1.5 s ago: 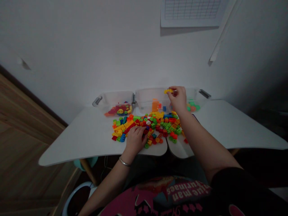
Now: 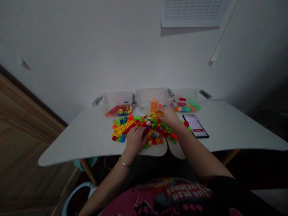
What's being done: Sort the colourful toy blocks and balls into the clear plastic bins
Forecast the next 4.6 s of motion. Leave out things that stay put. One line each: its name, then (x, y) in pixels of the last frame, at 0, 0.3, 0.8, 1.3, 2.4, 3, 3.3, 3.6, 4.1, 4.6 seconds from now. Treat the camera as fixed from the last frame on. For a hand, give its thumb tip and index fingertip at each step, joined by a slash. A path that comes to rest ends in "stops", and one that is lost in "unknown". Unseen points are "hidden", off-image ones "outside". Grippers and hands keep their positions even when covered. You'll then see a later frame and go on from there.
long yellow block: (155, 114) (155, 114) (155, 114) (155, 114) (155, 114) (155, 114) (155, 114) (155, 113) (155, 110) (160, 127)
right hand: (158, 114)/(156, 112) (161, 119)/(156, 116) (159, 119)/(157, 117) (162, 113)/(161, 107) (162, 98)/(161, 101) (160, 108)/(159, 107) (159, 114)/(158, 112) (159, 113)/(159, 112) (162, 111)/(161, 111) (165, 129)/(165, 129)

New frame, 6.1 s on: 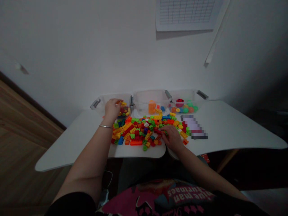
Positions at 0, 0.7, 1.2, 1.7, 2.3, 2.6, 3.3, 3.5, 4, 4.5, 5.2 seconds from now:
long yellow block: (121, 105) (123, 110) stops
left hand: (120, 103)/(122, 102) (125, 108)/(126, 103) (142, 133)/(144, 127) (145, 133)/(145, 124) (142, 134)/(141, 123) (145, 136)/(143, 126) (143, 135)/(141, 127) stops
right hand: (163, 133)/(160, 131) (163, 133)/(160, 132) (163, 133)/(160, 131) (163, 133)/(160, 132) (162, 133)/(159, 131) (162, 132)/(158, 130) (163, 122)/(159, 119) (158, 120)/(155, 117) (152, 122)/(150, 118) (151, 123)/(150, 120) (153, 122)/(151, 118)

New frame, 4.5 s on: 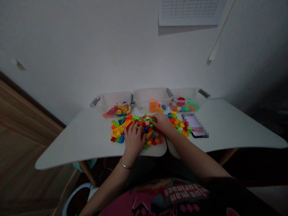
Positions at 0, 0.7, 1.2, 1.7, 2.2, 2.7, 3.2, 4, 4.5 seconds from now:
flat green block: hidden (155, 118) (156, 118) (163, 93) (164, 108) stops
right hand: (152, 121)/(151, 118) (154, 121)/(152, 117) (156, 121)/(153, 116) (163, 94)/(160, 92) (159, 96)/(159, 98) (171, 115)/(168, 113) (168, 121)/(166, 117) (168, 120)/(167, 119) (169, 120)/(168, 117)

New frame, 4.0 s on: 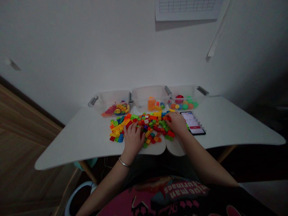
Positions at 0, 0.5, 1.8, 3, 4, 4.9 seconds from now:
red-orange block: (168, 118) (170, 117) (159, 104) (157, 106) (157, 106) hidden
long blue block: (165, 113) (165, 113) (165, 113) (164, 114) (165, 114) (157, 96)
right hand: (167, 119)/(166, 117) (168, 118)/(167, 115) (159, 95)/(158, 99) (169, 116)/(166, 112) (166, 115)/(166, 113) (159, 97)/(157, 93)

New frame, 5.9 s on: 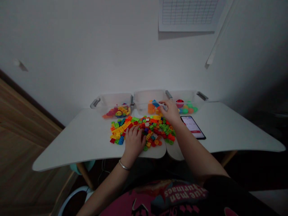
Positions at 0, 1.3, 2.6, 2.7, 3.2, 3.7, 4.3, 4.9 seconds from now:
wide yellow block: (157, 118) (165, 105) (154, 108) stops
orange block: hidden hidden (153, 121) (153, 121) (153, 121) (157, 122) (154, 117) (161, 100)
right hand: (161, 106)/(158, 103) (167, 108)/(166, 102) (161, 103)/(157, 100) (159, 107)/(155, 105) (156, 122)/(155, 120) (156, 121)/(156, 122) (158, 118)/(156, 119) (163, 99)/(158, 98)

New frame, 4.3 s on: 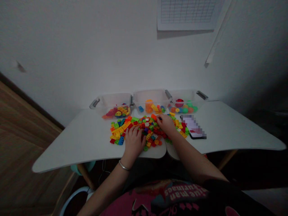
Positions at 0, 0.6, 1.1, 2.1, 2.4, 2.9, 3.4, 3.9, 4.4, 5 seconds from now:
orange block: (154, 117) (161, 100) (156, 111) stops
small green block: hidden hidden hidden (154, 124) (155, 124) (155, 124) (164, 97) (160, 104) (163, 109) (163, 109)
right hand: (157, 118)/(156, 119) (163, 99)/(158, 97) (156, 102)/(155, 102) (155, 126)/(153, 123) (156, 126)/(154, 122) (156, 125)/(154, 122) (165, 98)/(162, 97) (158, 100)/(159, 103) (166, 105)/(162, 104) (170, 120)/(169, 118)

